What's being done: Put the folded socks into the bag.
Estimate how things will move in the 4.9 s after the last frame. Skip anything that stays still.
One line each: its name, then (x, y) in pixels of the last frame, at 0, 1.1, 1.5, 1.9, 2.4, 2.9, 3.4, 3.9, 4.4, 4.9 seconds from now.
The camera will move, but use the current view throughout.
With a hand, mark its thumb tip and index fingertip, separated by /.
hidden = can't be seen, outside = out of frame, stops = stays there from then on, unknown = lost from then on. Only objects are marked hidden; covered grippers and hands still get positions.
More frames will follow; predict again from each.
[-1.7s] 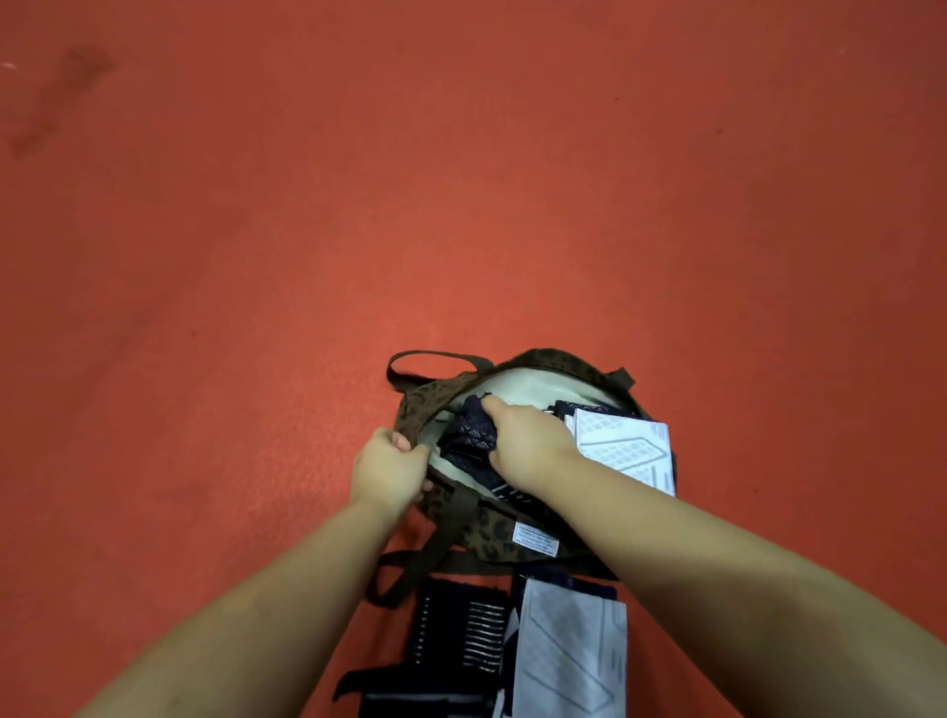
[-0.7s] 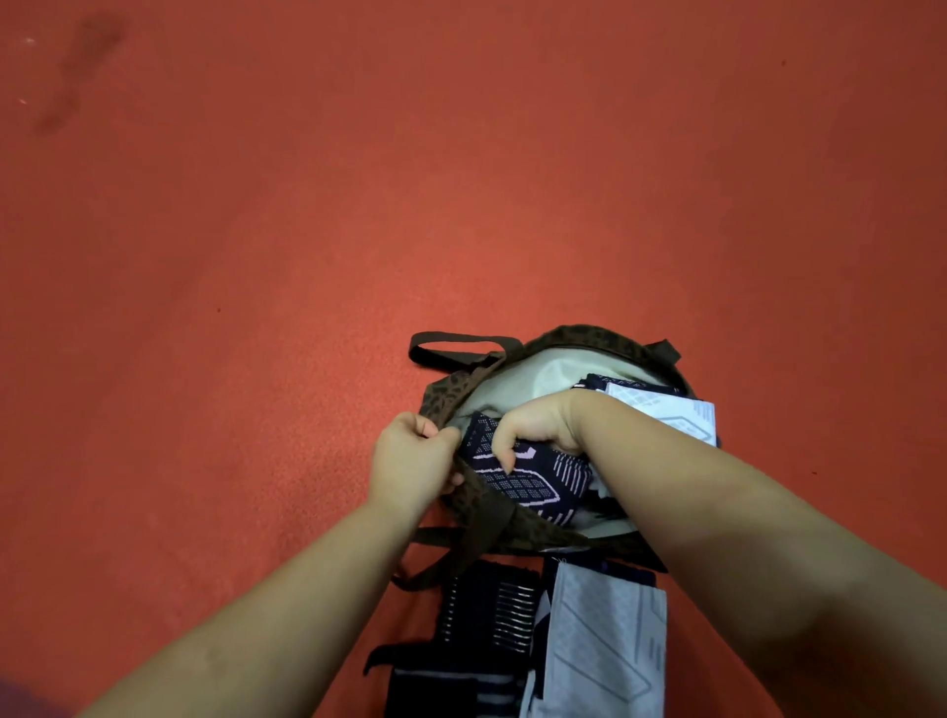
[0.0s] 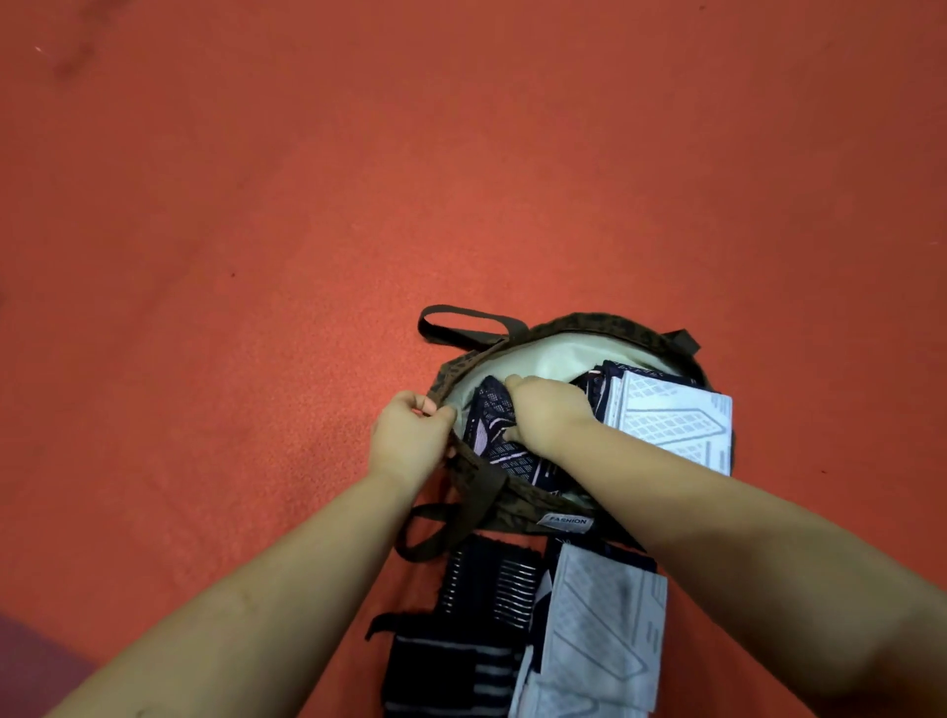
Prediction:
folded white patterned socks: (604, 622) (604, 622) (604, 622) (604, 622) (604, 622) (604, 622) (604, 622) (604, 622) (606, 660) (563, 511)
left hand: (449, 408)/(436, 414) (468, 373)/(461, 370) (462, 345)/(476, 346) (475, 409)/(438, 378) (454, 448)/(447, 388) (502, 499)/(480, 447) (509, 500)/(506, 461) (579, 653)/(576, 601) (572, 640)/(598, 555) (545, 492)/(533, 477)
right hand: (505, 428)/(513, 388) (500, 403)/(515, 388) (494, 407)/(485, 382) (509, 452)/(491, 401) (501, 453)/(500, 412) (503, 492)/(511, 478) (510, 505)/(516, 466) (614, 640)/(643, 576) (640, 665)/(630, 628) (613, 515)/(618, 482)

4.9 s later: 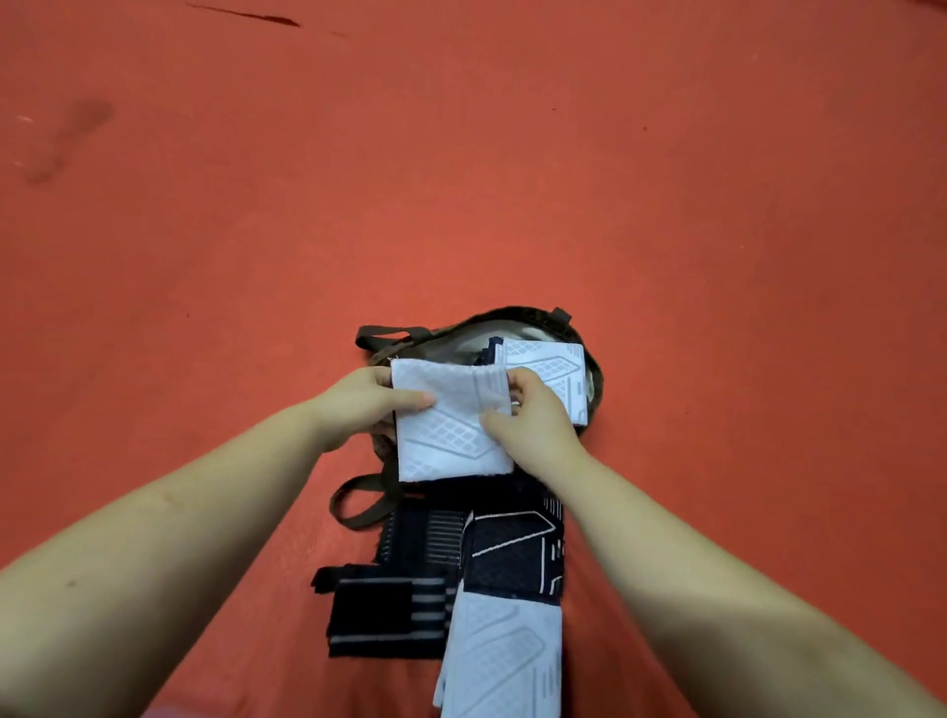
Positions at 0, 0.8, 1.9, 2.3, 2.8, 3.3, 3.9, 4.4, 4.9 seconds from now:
folded white patterned socks: (453, 420) (436, 409) (438, 397) stops
folded black socks with white lines: (513, 548) (513, 548) (513, 548) (513, 548) (513, 548) (522, 545) (516, 545) (443, 411) (432, 423)
left hand: (435, 405)/(430, 404) (393, 391)/(394, 386) (435, 466)/(429, 463) (499, 551)/(499, 518) (491, 526)/(507, 496) (486, 534)/(532, 464) (486, 523)/(482, 491) (442, 375)/(407, 367) (422, 389)/(393, 384)
right hand: (486, 414)/(487, 388) (456, 390)/(475, 386) (466, 436)/(459, 436) (535, 572)/(526, 542) (541, 549)/(540, 481) (535, 530)/(536, 478) (534, 523)/(534, 500) (476, 376)/(485, 346) (459, 393)/(464, 367)

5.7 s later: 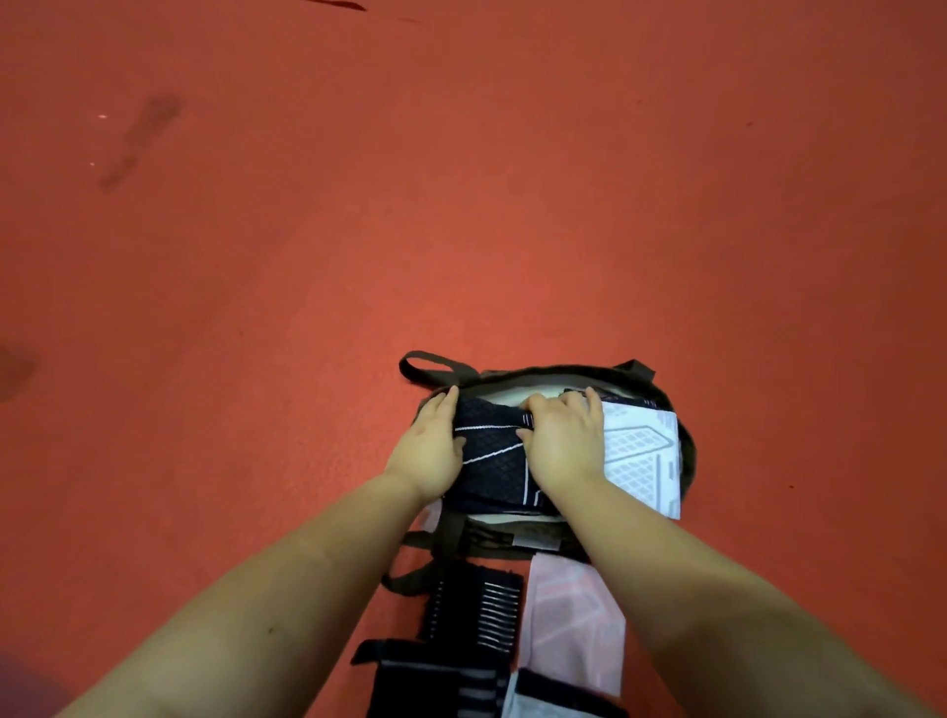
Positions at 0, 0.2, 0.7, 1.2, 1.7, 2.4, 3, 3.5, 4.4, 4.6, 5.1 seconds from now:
folded white patterned socks: (559, 702) (559, 702) (559, 702) (559, 702) (559, 702) outside outside outside (502, 462) (501, 451) (502, 442)
left hand: (459, 435)/(450, 382) (444, 443)/(442, 399) (413, 462)/(406, 497) (424, 477)/(407, 488) (545, 710)/(522, 672) outside/(547, 694) outside outside/(549, 614) (471, 440)/(469, 411) (467, 428)/(448, 372) (477, 444)/(468, 383)
right hand: (523, 415)/(527, 401) (520, 466)/(522, 425) (450, 468)/(467, 410) (473, 464)/(483, 421) (568, 686)/(574, 634) outside/(595, 693) outside outside/(600, 693) (530, 433)/(534, 400) (527, 418)/(530, 386) (528, 415)/(531, 385)

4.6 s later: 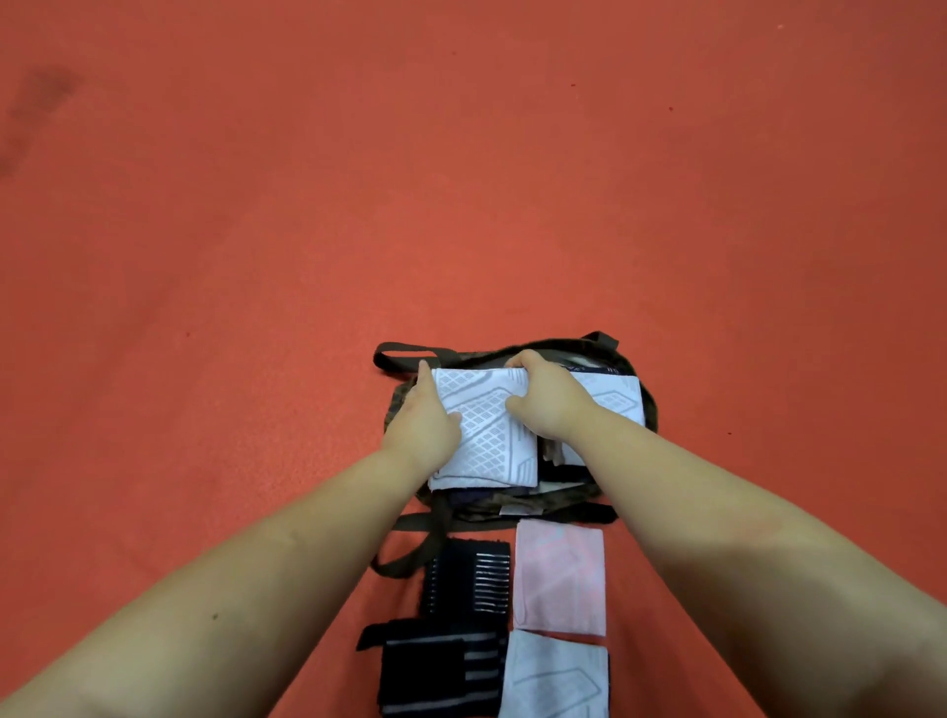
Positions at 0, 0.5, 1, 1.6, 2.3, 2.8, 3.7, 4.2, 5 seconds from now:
folded white patterned socks: (556, 678) (556, 678) (556, 678) (556, 678) (556, 678) (556, 678) outside (562, 618) (489, 418)
left hand: (452, 409)/(426, 356) (461, 423)/(447, 366) (423, 452)/(416, 479) (406, 448)/(389, 453) (412, 411)/(441, 367) (465, 468)/(473, 426) (541, 683)/(554, 629) (576, 627)/(559, 597) (453, 411)/(450, 386)
right hand: (509, 393)/(507, 364) (507, 391)/(507, 362) (447, 431)/(459, 386) (444, 445)/(456, 391) (446, 455)/(444, 383) (498, 523)/(502, 478) (589, 714)/(586, 691) (621, 610)/(602, 581) (522, 386)/(540, 349)

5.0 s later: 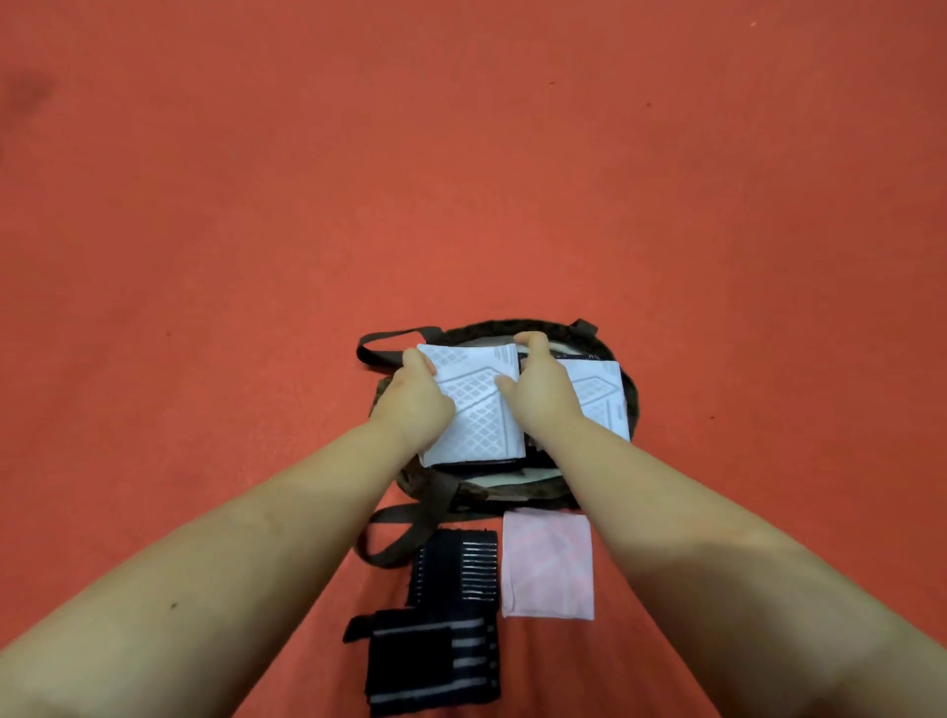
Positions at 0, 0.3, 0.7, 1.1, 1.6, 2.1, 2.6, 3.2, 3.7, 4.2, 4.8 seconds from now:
folded pink socks: (547, 564) (547, 564) (547, 564) (547, 564) (547, 564) (551, 573) (602, 575) (509, 447) (477, 401) (468, 405) (468, 405)
left hand: (433, 397)/(429, 373) (444, 407)/(440, 361) (449, 453)/(441, 378) (484, 486)/(467, 460) (533, 603)/(539, 554) (547, 579)/(531, 508) (575, 577)/(558, 575) (458, 467)/(430, 418) (437, 426)/(443, 366) (438, 416)/(431, 377) (428, 471)/(426, 454)
right hand: (501, 371)/(518, 334) (473, 412)/(478, 356) (470, 435)/(472, 379) (504, 459)/(506, 401) (573, 589)/(578, 534) (565, 590)/(559, 575) (638, 582)/(633, 576) (542, 447)/(551, 427) (508, 416)/(512, 350) (493, 422)/(493, 364) (485, 463)/(475, 407)

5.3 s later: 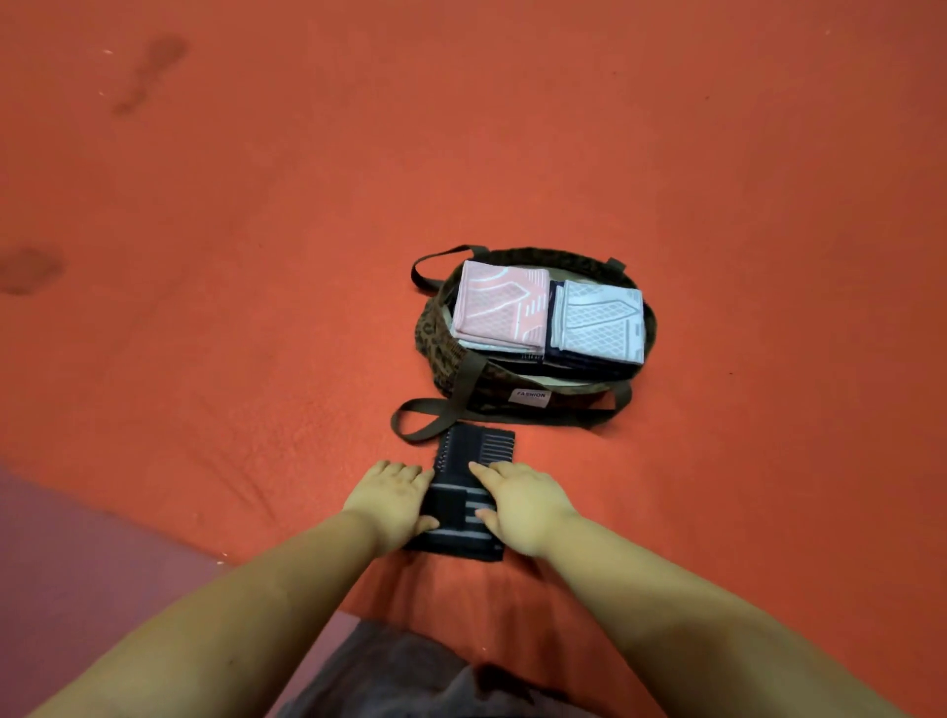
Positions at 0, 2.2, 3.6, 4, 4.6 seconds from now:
folded black wrap with gray stripes: (453, 518) (581, 418) (604, 315) stops
left hand: (442, 509)/(434, 456) (556, 440)/(545, 399) (576, 298)/(571, 254) (584, 339)/(586, 304) (460, 433)/(436, 444)
right hand: (476, 505)/(470, 454) (616, 434)/(614, 408) (632, 323)/(640, 284) (606, 348)/(611, 305) (508, 453)/(512, 418)

